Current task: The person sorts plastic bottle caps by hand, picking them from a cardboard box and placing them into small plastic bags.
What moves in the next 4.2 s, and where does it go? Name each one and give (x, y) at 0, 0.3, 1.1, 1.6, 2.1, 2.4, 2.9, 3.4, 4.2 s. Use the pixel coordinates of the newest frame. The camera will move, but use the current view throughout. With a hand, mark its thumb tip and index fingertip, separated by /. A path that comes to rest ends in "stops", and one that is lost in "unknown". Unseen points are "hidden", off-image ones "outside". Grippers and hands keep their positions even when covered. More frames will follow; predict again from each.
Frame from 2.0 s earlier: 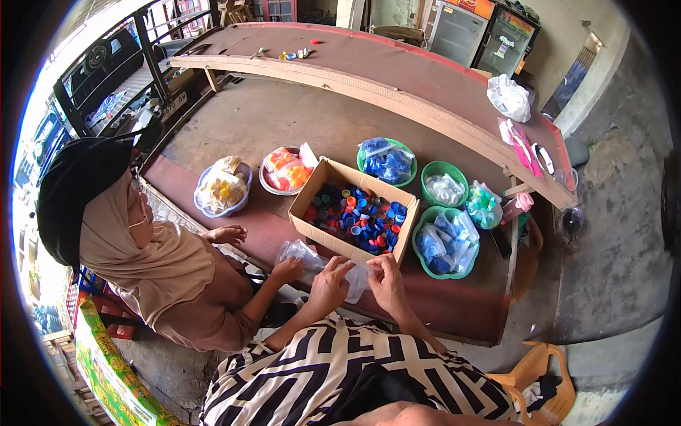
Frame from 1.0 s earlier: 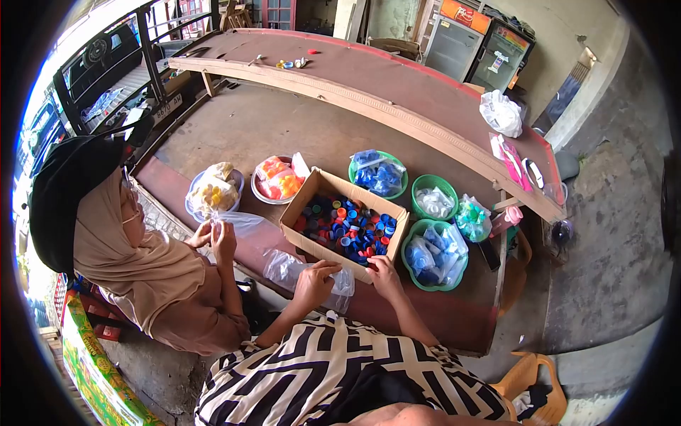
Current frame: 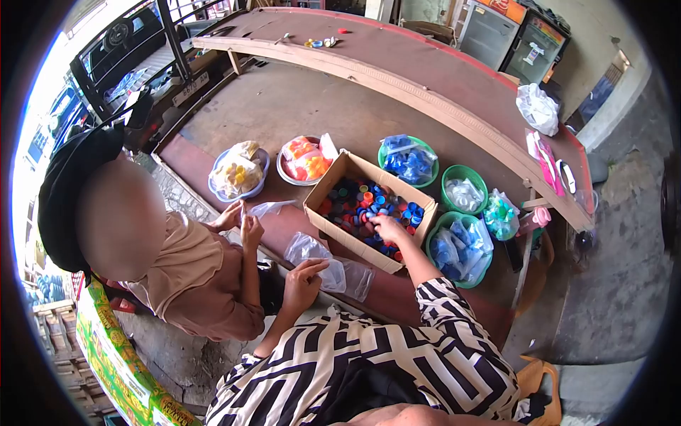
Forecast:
clear plastic bag: (333, 277) (334, 275) (350, 270) (363, 277) (372, 277) (375, 273) (371, 266) (373, 275) (365, 285)
blue bottle cap: hidden hidden (385, 221) (390, 241) (368, 272) (372, 269) (372, 266) hidden hidden
blue bottle cap: hidden hidden hidden hidden hidden hidden (378, 226) (392, 247) (363, 278)
left hand: (317, 275)/(327, 261) (319, 274)/(329, 260) (335, 266)/(348, 254) (350, 271)/(363, 260) (358, 274)/(372, 261) (360, 270)/(374, 257) (350, 263)/(367, 249) (358, 271)/(373, 257) (354, 283)/(368, 267)
right hand: (374, 225)/(370, 218) (390, 215)/(389, 211) (384, 223)/(387, 219) (402, 240)/(398, 241) (392, 254)/(391, 250) (383, 229)/(384, 225) (378, 221)/(374, 218) (402, 247)/(395, 236) (372, 286)/(371, 270)

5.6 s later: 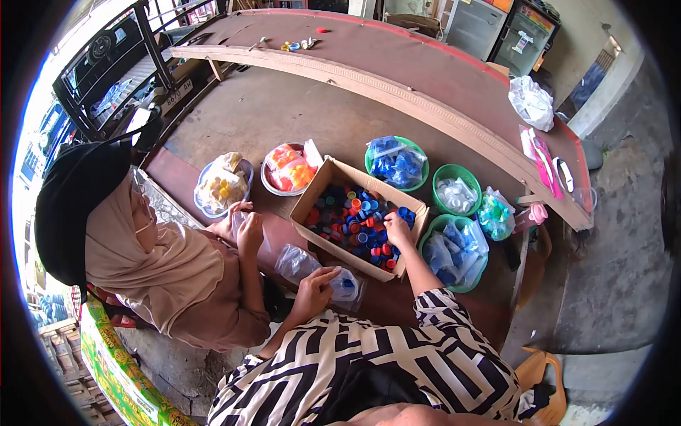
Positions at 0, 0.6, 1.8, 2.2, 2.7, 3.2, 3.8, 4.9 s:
clear plastic bag: (345, 286) (347, 296) (365, 290) (365, 288) (365, 286) (357, 284) (348, 285) (359, 287)
blue bottle cap: hidden hidden (384, 276) (388, 271) (365, 283) hidden hidden hidden
left hand: (329, 284)/(340, 268) (330, 294)/(342, 276) (348, 290)/(364, 274) (349, 288)/(364, 271) (351, 283)/(365, 268) (343, 282)/(355, 265) (333, 282)/(346, 264) (346, 285)/(359, 269)
right hand: (384, 219)/(386, 217) (378, 225)/(380, 216) (381, 273)/(383, 270) (388, 268)/(390, 264) (378, 271)/(373, 267) (371, 229)/(368, 225) (366, 234)/(371, 222) (394, 260)/(395, 253)

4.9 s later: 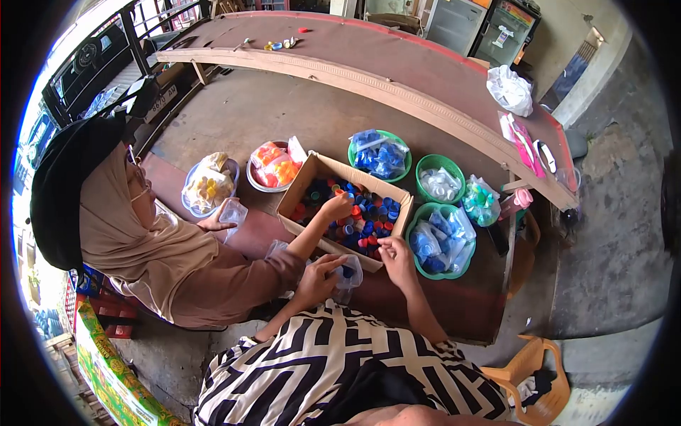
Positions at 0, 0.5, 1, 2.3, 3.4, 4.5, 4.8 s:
blue bottle cap: hidden hidden hidden hidden hidden (394, 241) (405, 264)
right hand: (381, 247)/(382, 240) (355, 236)/(356, 226) (361, 226)/(360, 218) (390, 198)/(389, 196) (364, 260)/(360, 256) (401, 242)/(400, 234) (410, 265)/(408, 255)

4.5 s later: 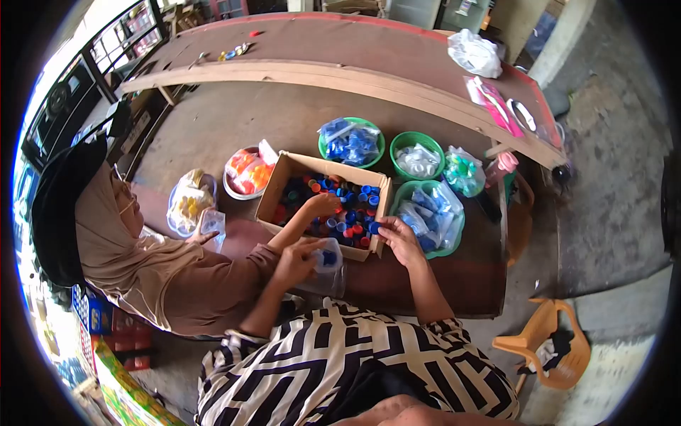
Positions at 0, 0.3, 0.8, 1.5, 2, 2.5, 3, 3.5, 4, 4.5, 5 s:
clear plastic bag: (328, 263) (335, 268) (342, 264) (423, 262) (392, 238) (370, 265) (360, 266) (353, 275) (375, 262) (475, 284) (449, 291)
blue bottle cap: (375, 227) (389, 248) (380, 253) (457, 270) (434, 252) (426, 270) (427, 276) (412, 283) (432, 272) (490, 287) (460, 291)
left hand: (315, 257)/(327, 241) (323, 265)/(335, 247) (328, 263)/(339, 245) (408, 257)/(425, 244) (371, 247)/(387, 229) (354, 289)/(364, 281) (347, 303)/(353, 301) (345, 312)/(349, 313) (361, 284)/(370, 283) (452, 277)/(469, 263) (429, 289)/(441, 271)
right hand: (381, 226)/(379, 219) (394, 248)/(391, 238) (380, 259)/(383, 244) (458, 274)/(462, 261) (439, 253)/(436, 244) (426, 269)/(424, 260) (427, 275)/(424, 267) (412, 281)/(408, 274) (433, 270)/(430, 263) (490, 286)/(497, 283) (466, 294)/(468, 287)

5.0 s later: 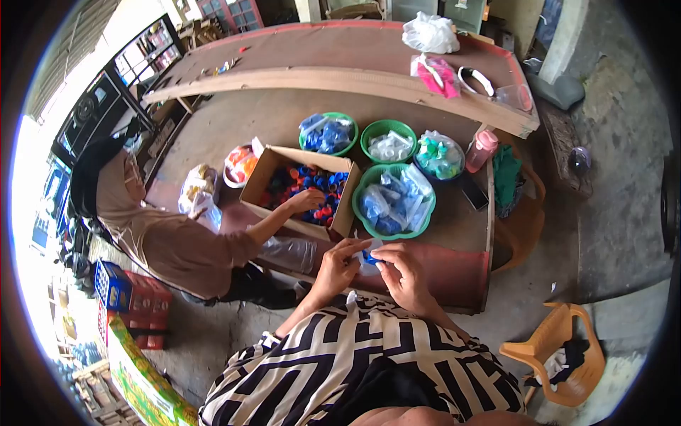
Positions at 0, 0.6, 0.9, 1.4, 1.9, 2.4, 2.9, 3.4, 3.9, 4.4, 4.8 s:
clear plastic bag: (367, 259) (336, 250) (313, 246) (277, 236) (280, 222) (287, 211) (286, 206) (287, 212) (290, 216) (285, 214) (288, 210)
blue bottle cap: hidden hidden hidden hidden hidden hidden hidden (316, 189) (324, 201) hidden hidden
left hand: (355, 257)/(368, 240) (324, 251)/(336, 233) (298, 248)/(311, 232) (266, 233)/(275, 219) (271, 220)/(279, 207) (278, 206)/(286, 197) (276, 195)/(284, 190) (278, 201)/(286, 194) stops
right hand: (380, 262)/(376, 252) (349, 248)/(341, 239) (347, 217)/(342, 209) (328, 196)/(326, 190) (331, 198)/(333, 198) (333, 199)/(334, 192) (321, 196)/(320, 195) (318, 178)/(309, 186) (321, 193)/(324, 199) (329, 188)/(334, 177) (329, 192)/(328, 183)

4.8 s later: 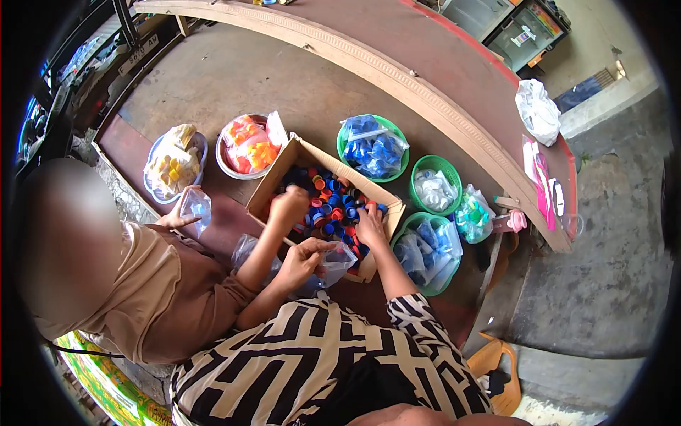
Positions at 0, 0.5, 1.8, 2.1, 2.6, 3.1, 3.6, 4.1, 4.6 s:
clear plastic bag: (334, 264) (341, 264) (332, 269) (334, 281) (345, 287) (425, 291) (391, 289) (388, 298) (381, 307)
blue bottle cap: hidden hidden (351, 212) (363, 248) (395, 275) (407, 287) hidden hidden hidden
left hand: (319, 252)/(334, 244) (329, 251)/(345, 246) (317, 254)/(332, 248) (322, 266)/(335, 260) (335, 269)/(346, 260) (412, 274)/(421, 256) (391, 265)/(397, 251) (355, 281)/(362, 271) (344, 295)/(349, 283)
right hand: (358, 222)/(359, 208) (342, 197)/(334, 184) (353, 208)/(353, 200) (352, 251)/(364, 228) (387, 277)/(402, 261) (415, 278)/(407, 271) (391, 303)/(386, 301) (410, 302)/(402, 303) (410, 305)/(402, 308)

